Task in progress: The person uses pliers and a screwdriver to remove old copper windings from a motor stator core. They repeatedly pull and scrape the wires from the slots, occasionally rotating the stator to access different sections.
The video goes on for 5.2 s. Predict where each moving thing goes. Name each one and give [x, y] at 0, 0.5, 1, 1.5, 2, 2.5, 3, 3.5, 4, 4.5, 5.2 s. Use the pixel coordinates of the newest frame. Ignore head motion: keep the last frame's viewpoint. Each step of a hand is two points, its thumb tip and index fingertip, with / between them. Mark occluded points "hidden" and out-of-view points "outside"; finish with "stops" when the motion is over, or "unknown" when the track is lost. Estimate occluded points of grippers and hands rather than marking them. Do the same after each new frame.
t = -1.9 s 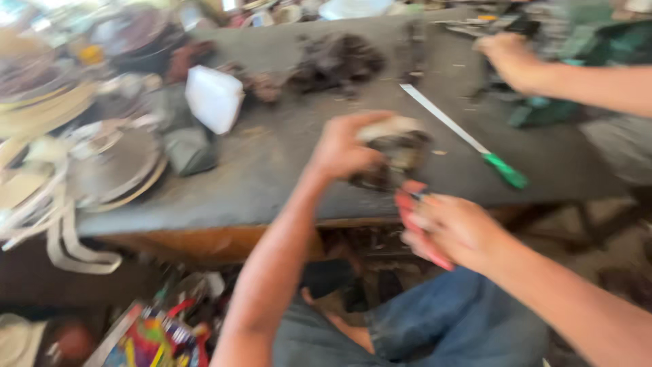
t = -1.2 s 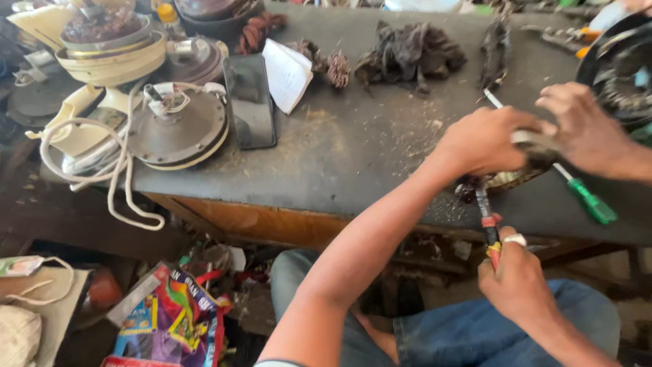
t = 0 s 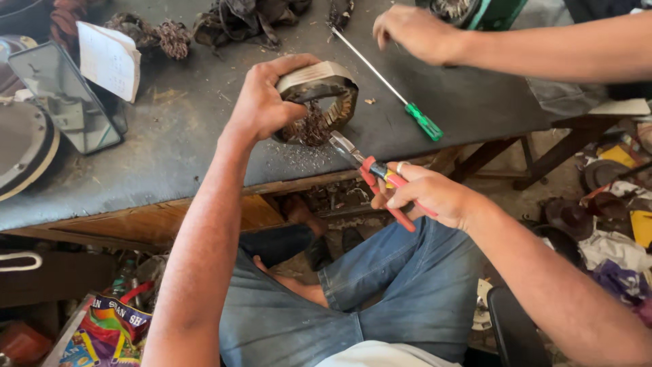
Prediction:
ring-shaped metal motor stator core: [317, 100] [348, 100] [318, 105] [337, 114] [325, 100] [337, 84] [302, 86] [302, 100] [309, 102] [308, 88] [308, 57]
red-handled pliers: [371, 171] [363, 154] [355, 185] [348, 177] [349, 173] [367, 151] [341, 149] [360, 150] [355, 155] [358, 146] [351, 94]
tangled bundle of old copper windings: [309, 127] [316, 129] [323, 131] [324, 126] [324, 122] [317, 114] [309, 107] [307, 123] hidden hidden [303, 86]
left hand: [302, 110]/[316, 66] [324, 116]/[352, 77] [294, 100]/[315, 58] [328, 127]/[339, 90] [310, 111]/[319, 68] [332, 88]/[334, 44] [285, 103]/[287, 57] [290, 116]/[286, 70] [297, 122]/[298, 77] [310, 111]/[300, 65] [303, 53]/[300, 15]
right hand: [394, 203]/[379, 187] [370, 175]/[368, 167] [357, 195]/[356, 183] [343, 203]/[350, 189] [362, 189]/[349, 189] [384, 179]/[390, 170] [334, 182]/[346, 173] [374, 170]/[369, 168] [370, 162]/[360, 164] [356, 172]/[355, 175] [377, 113]/[368, 79]

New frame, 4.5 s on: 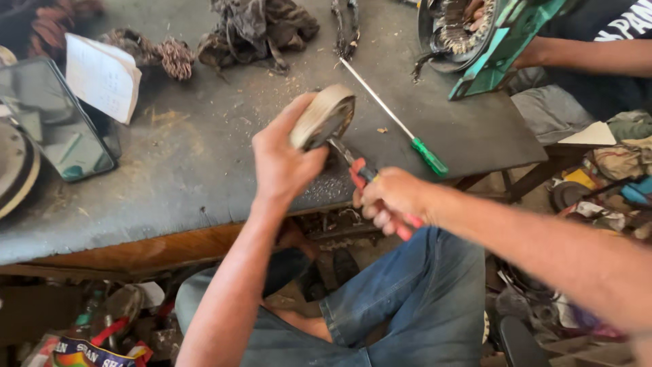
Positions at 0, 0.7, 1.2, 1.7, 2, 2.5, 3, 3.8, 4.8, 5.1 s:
ring-shaped metal motor stator core: [323, 119] [315, 83] [310, 109] [312, 122] [312, 121] [300, 133] [308, 129] [318, 119] [330, 116] [324, 115]
red-handled pliers: [362, 173] [357, 122] [345, 142] [365, 211] [353, 191] [344, 216] [341, 194] [344, 188] [342, 168] [348, 171]
tangled bundle of old copper windings: hidden [308, 112] [308, 135] [303, 149] [305, 143] [308, 147] [302, 153] hidden hidden hidden
left hand: [323, 143]/[315, 95] [312, 80]/[308, 40] [296, 121]/[304, 77] [296, 131]/[307, 86] [295, 131]/[306, 84] [279, 126]/[293, 81] [303, 136]/[306, 92] [310, 128]/[310, 82] [321, 118]/[321, 77] [317, 121]/[319, 80]
right hand: [361, 201]/[358, 203] [384, 142]/[376, 108] [334, 153]/[336, 146] [403, 233]/[383, 224] [393, 210]/[388, 211] [357, 242]/[351, 225] [356, 228]/[350, 214] [355, 216]/[353, 212] [357, 199]/[354, 175] [377, 200]/[374, 193]

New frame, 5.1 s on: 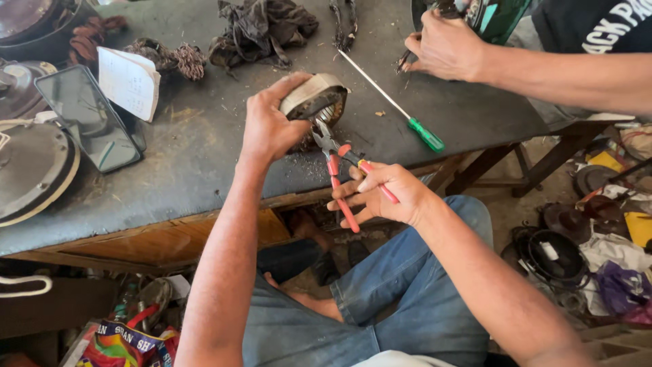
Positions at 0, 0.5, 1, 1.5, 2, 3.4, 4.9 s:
ring-shaped metal motor stator core: [314, 108] [318, 106] [313, 100] [299, 95] [306, 99] [316, 116] [326, 121]
red-handled pliers: [339, 160] [344, 158] [330, 128] [368, 185] [354, 171] [359, 197] [363, 194]
tangled bundle of old copper windings: hidden hidden hidden [303, 103] [304, 105] [322, 124] [330, 129]
left hand: [307, 114]/[308, 77] [308, 117]/[312, 76] [313, 113]/[311, 72] [291, 91]/[296, 56] [292, 96]/[299, 59] [293, 108]/[309, 76] [302, 124]/[320, 86]
right hand: [367, 186]/[364, 180] [364, 188]/[358, 180] [341, 144]/[332, 143] [400, 210]/[390, 202] [371, 201]/[362, 190] [379, 227]/[354, 200] [381, 218]/[360, 200]

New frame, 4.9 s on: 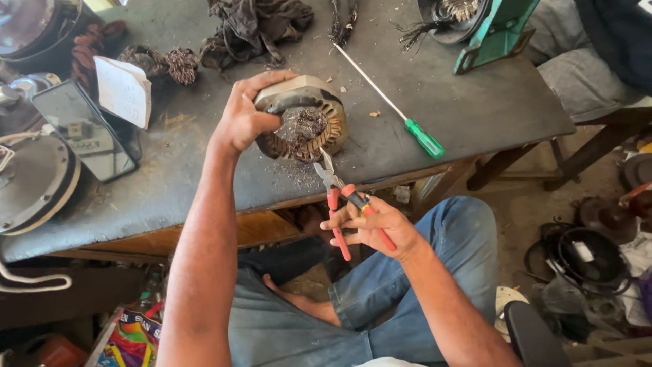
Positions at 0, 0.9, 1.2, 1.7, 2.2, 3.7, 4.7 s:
ring-shaped metal motor stator core: [301, 118] [305, 112] [315, 127] [335, 119] [297, 118] [314, 94] [282, 107]
red-handled pliers: [341, 196] [334, 179] [352, 193] [357, 169] [332, 197] [353, 160] [338, 188]
tangled bundle of old copper windings: [305, 127] [294, 106] [289, 97] [296, 113] [302, 128] hidden [289, 111]
left hand: [273, 123]/[293, 81] [302, 135]/[299, 81] [345, 138]/[355, 98] [336, 149]/[331, 89] [283, 127]/[291, 84] [310, 110]/[310, 54] [269, 116]/[267, 67]
right hand: [358, 221]/[339, 202] [339, 196]/[338, 196] [343, 193]/[347, 189] [356, 178]/[352, 172] [356, 233]/[329, 207] [365, 184]/[373, 183] [338, 223]/[342, 221]

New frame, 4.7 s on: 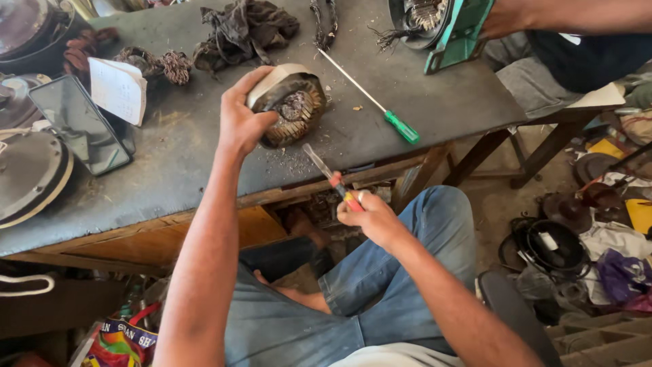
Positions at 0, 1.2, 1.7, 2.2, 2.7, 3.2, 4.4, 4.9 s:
red-handled pliers: [337, 182] [356, 180] [290, 168] [300, 161] [290, 150] [291, 156] [299, 171] [300, 191]
tangled bundle of old copper windings: [293, 108] [277, 139] [259, 136] [268, 145] [267, 138] [276, 144] [279, 143] [284, 163]
left hand: [275, 113]/[274, 69] [314, 90]/[268, 74] [307, 80]/[270, 66] [307, 85]/[271, 78] [286, 85]/[255, 94] [285, 102]/[252, 111] [284, 46]/[266, 71] [283, 55]/[273, 84]
right hand: [338, 215]/[342, 213] [369, 218]/[363, 210] [322, 202]/[318, 197] [314, 185]/[318, 176] [327, 168]/[314, 168] [302, 168]/[286, 171] [293, 199]/[305, 192] [294, 209]/[299, 208]

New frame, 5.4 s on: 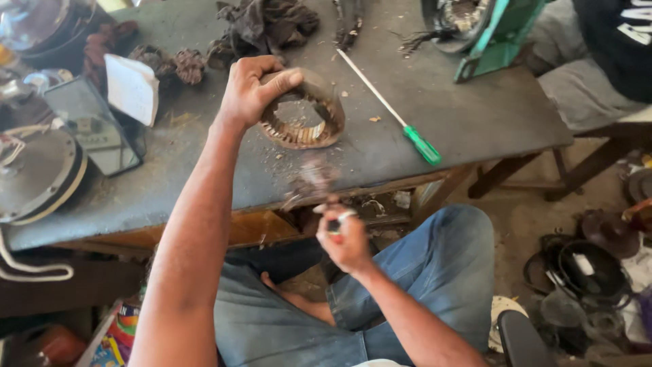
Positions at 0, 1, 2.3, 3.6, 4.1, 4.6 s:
ring-shaped metal motor stator core: [302, 109] [292, 104] [265, 123] [264, 117] [270, 116] [280, 107]
red-handled pliers: [332, 215] outside [337, 119] [305, 120] [321, 196] [308, 211]
tangled bundle of old copper windings: [314, 181] [183, 27] hidden hidden hidden hidden
left hand: [306, 76]/[290, 76] [297, 67]/[279, 74] [223, 108]/[220, 104] [233, 99]/[220, 105] [257, 97]/[231, 77] [272, 95]/[252, 61]
right hand: [320, 226]/[322, 218] [245, 32]/outside [335, 72]/[355, 73] [332, 106]/[342, 96] [342, 220]/[347, 214] [319, 248]/[318, 246]

